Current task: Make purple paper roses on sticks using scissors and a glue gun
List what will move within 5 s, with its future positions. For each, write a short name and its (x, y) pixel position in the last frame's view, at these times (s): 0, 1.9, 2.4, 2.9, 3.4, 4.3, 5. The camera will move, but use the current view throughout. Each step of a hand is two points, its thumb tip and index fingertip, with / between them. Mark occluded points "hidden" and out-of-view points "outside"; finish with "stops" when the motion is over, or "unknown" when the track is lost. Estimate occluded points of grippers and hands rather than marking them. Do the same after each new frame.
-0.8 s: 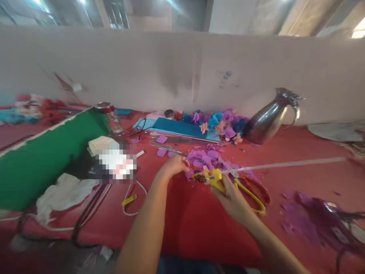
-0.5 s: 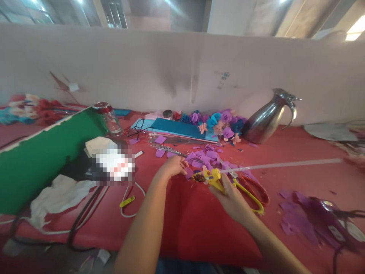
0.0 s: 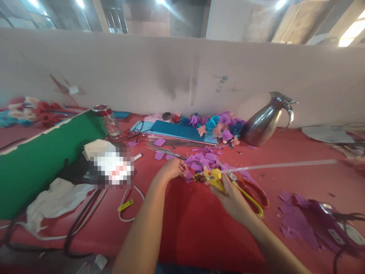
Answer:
yellow hot glue gun: (214, 177) hidden (260, 162) stops
purple paper rose on a stick: (171, 158) (168, 157) (197, 159) (198, 144) (205, 150) (208, 152) (211, 154)
purple paper petal: (188, 175) (191, 173) (202, 165) (216, 154) (215, 151) (215, 154) hidden
left hand: (184, 177)/(186, 172) (189, 173)/(190, 171) (199, 172)/(197, 164) (197, 153)/(195, 155) (209, 159)/(204, 157) (209, 163)/(206, 162) (210, 163)/(209, 158)

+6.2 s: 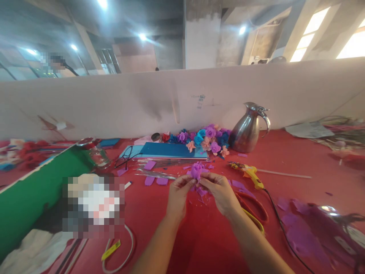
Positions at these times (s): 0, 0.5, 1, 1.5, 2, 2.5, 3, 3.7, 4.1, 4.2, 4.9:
purple paper rose on a stick: (196, 172) (196, 172) (198, 170) (198, 170) (197, 170) (195, 172) (193, 173) (188, 173) (196, 174) (196, 174) (190, 168)
left hand: (197, 181)/(195, 178) (197, 181)/(195, 177) (196, 181)/(196, 177) (193, 179)/(192, 178) (195, 178)/(195, 176) (194, 179)/(192, 176) (193, 180)/(192, 177) (188, 178)/(188, 179) (197, 181)/(198, 178) (197, 182)/(198, 178) (192, 179)/(190, 176)

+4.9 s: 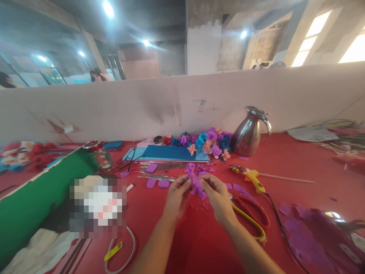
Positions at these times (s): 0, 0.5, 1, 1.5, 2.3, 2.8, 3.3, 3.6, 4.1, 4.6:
right hand: (201, 179)/(199, 181) (196, 182)/(197, 182) (202, 178)/(202, 181) (197, 182)/(196, 179) (193, 187)/(188, 185) (193, 186)/(189, 185) (193, 188)/(186, 187) (195, 188)/(188, 187) (197, 184)/(192, 183) (198, 182)/(194, 184)

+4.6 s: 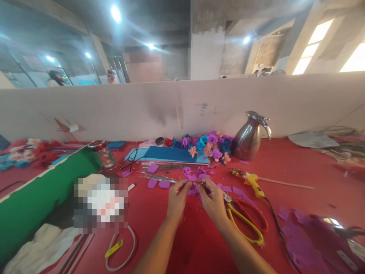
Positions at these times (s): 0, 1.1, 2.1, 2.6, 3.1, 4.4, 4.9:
purple paper rose on a stick: (187, 173) (189, 171) (190, 179) (191, 181) (192, 180) (179, 180) (177, 177)
left hand: (192, 183)/(194, 182) (192, 179)/(193, 178) (192, 188)/(194, 186) (195, 190)/(198, 188) (196, 190)/(198, 189) (182, 187)/(182, 188) (190, 189)/(189, 187)
right hand: (199, 184)/(195, 185) (215, 213)/(213, 202) (189, 190)/(189, 184) (191, 189)/(191, 192) (191, 188)/(191, 190) (195, 187)/(190, 187) (192, 187)/(192, 188)

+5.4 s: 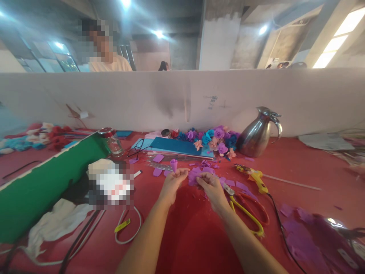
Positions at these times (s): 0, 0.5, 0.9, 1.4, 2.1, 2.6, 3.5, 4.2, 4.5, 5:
purple paper petal: (194, 177) (193, 179) (194, 177) (193, 177) (192, 178) (192, 177) (189, 177) (194, 179) (191, 180) (186, 176)
left hand: (190, 174)/(190, 172) (192, 176)/(190, 175) (191, 175)/(191, 173) (191, 176)/(191, 171) (193, 175)/(190, 176) (195, 180)/(194, 178) (189, 176)/(183, 178) (195, 178)/(187, 181) (192, 178)/(185, 181) (188, 177)/(182, 179)
right hand: (195, 177)/(197, 179) (196, 176)/(197, 180) (198, 173)/(197, 178) (194, 176)/(194, 180) (195, 178)/(197, 181) (197, 177)/(198, 179) (201, 176)/(201, 182) (198, 177)/(198, 182) (197, 178)/(197, 181) (189, 194)/(187, 196)

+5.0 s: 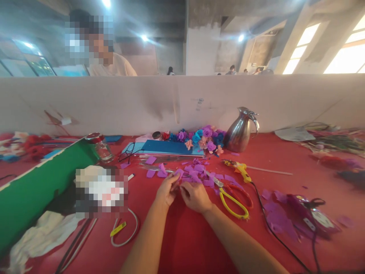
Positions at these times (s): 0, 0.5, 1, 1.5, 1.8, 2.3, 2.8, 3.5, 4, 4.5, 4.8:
yellow-handled scissors: (229, 196) (229, 196) (229, 196) (229, 196) (229, 196) (229, 196) (229, 194) (195, 190) (195, 196) (198, 197) (207, 190)
purple paper rose on a stick: (162, 168) (164, 167) (164, 168) (164, 168) (160, 168) (163, 168) (164, 168) (154, 169) stops
left hand: (181, 175)/(176, 179) (185, 176)/(178, 177) (185, 177)/(179, 179) (187, 178)/(181, 180) (183, 175)/(178, 177) (184, 176)/(179, 177) (184, 176)/(177, 180) (175, 171)/(170, 176) stops
right hand: (183, 192)/(181, 193) (213, 167)/(201, 184) (193, 192)/(192, 200) (197, 188)/(193, 193) (198, 194)/(193, 196) (222, 191)/(214, 183) (237, 199)/(229, 184) (193, 193)/(195, 176) (193, 196)/(192, 179) (194, 193)/(193, 183) (209, 186)/(209, 178)

